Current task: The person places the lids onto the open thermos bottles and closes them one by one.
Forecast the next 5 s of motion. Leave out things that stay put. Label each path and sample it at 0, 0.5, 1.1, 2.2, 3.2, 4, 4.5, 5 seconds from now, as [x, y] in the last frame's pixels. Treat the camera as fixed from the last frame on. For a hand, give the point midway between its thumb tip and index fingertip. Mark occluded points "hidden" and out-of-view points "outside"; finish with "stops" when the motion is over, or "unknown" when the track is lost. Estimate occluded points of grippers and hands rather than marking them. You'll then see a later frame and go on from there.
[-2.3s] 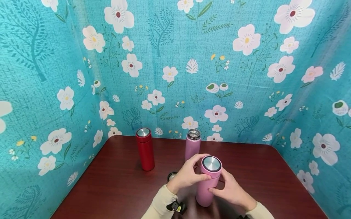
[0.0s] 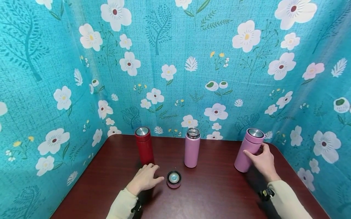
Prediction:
pink thermos bottle: [192, 148] [192, 148] [192, 148] [192, 148] [192, 148] [193, 150] [199, 155] [206, 164]
pink thermos lid with steel top: [174, 179] [174, 179] [174, 179] [175, 179] [175, 179] [176, 177] [177, 171] [178, 166]
left hand: [164, 174] [167, 174] [175, 170] [180, 179] [178, 181] [180, 179] [182, 172] [183, 166]
right hand: [256, 147] [256, 147] [256, 153] [212, 148] [198, 139] [197, 142] [203, 146] [210, 157]

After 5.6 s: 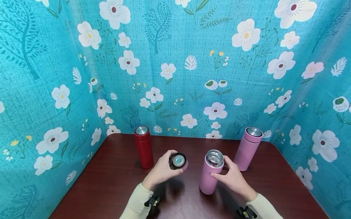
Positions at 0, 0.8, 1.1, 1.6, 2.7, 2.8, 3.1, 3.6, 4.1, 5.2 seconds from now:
pink thermos lid with steel top: [179, 162] [184, 158] [186, 157] [187, 157] [191, 155] [192, 155] [194, 155] [194, 153] [194, 151] [209, 155]
left hand: [183, 162] [187, 157] [189, 157] [191, 156] [195, 154] [196, 154] [198, 153] [198, 152] [200, 150] [213, 154]

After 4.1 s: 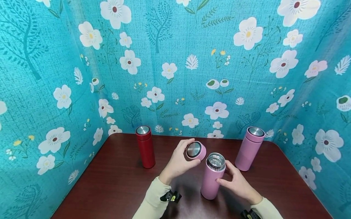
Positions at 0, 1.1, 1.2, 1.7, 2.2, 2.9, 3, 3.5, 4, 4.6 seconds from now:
pink thermos lid with steel top: [196, 151] [210, 155] [211, 155] [214, 156] [216, 156] [217, 159] stops
left hand: [201, 150] [215, 154] [216, 155] [219, 155] [221, 156] [221, 158] stops

